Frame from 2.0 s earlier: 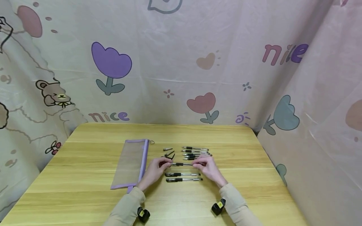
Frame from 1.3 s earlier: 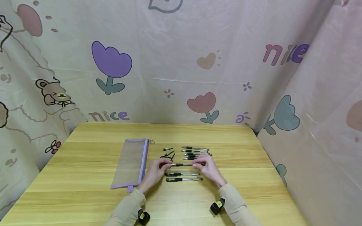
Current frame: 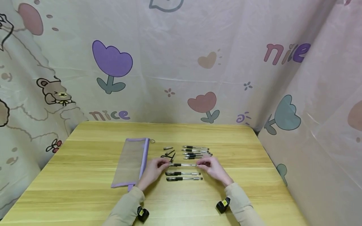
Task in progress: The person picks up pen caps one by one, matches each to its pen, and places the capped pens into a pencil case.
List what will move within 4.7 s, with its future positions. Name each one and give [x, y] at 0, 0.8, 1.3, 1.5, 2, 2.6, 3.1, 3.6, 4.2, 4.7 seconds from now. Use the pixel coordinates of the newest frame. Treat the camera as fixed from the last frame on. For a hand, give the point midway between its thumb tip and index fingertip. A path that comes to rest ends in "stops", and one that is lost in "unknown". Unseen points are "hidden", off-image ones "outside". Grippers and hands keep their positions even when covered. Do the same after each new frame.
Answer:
right hand: [193, 167] [193, 171] [193, 171] [193, 171] [200, 160] stops

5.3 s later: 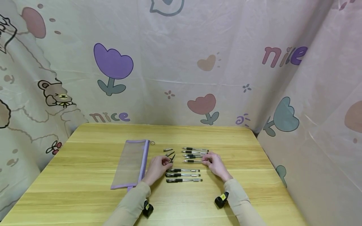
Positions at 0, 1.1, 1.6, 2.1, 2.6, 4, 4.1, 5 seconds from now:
clear gel pen with black grip: [197, 161] [198, 162] [197, 162] [197, 162] [197, 161] [192, 160] [192, 160] [189, 161]
right hand: [199, 164] [200, 165] [200, 165] [199, 164] [199, 164] [194, 162] [194, 163] [191, 164]

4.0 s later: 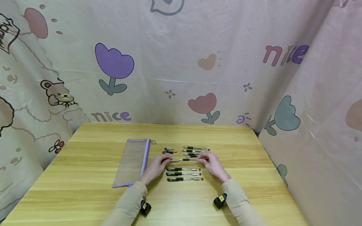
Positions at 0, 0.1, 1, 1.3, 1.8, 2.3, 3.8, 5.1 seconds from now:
clear gel pen with black grip: [193, 159] [192, 159] [189, 160] [188, 161] [187, 161] [187, 161] [185, 160] [184, 164]

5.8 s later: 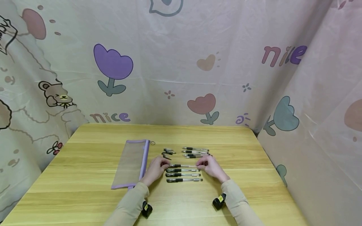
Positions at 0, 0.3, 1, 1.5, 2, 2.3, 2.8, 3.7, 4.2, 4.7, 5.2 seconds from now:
left hand: [165, 166] [165, 166] [162, 159] stops
right hand: [193, 169] [193, 169] [200, 157] [200, 158] stops

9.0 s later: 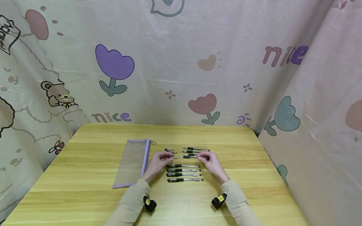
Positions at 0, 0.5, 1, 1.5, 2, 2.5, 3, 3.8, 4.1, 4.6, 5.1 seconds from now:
clear gel pen with black grip: [193, 157] [191, 158] [190, 158] [188, 159] [187, 159] [187, 160] [185, 159] [185, 160] stops

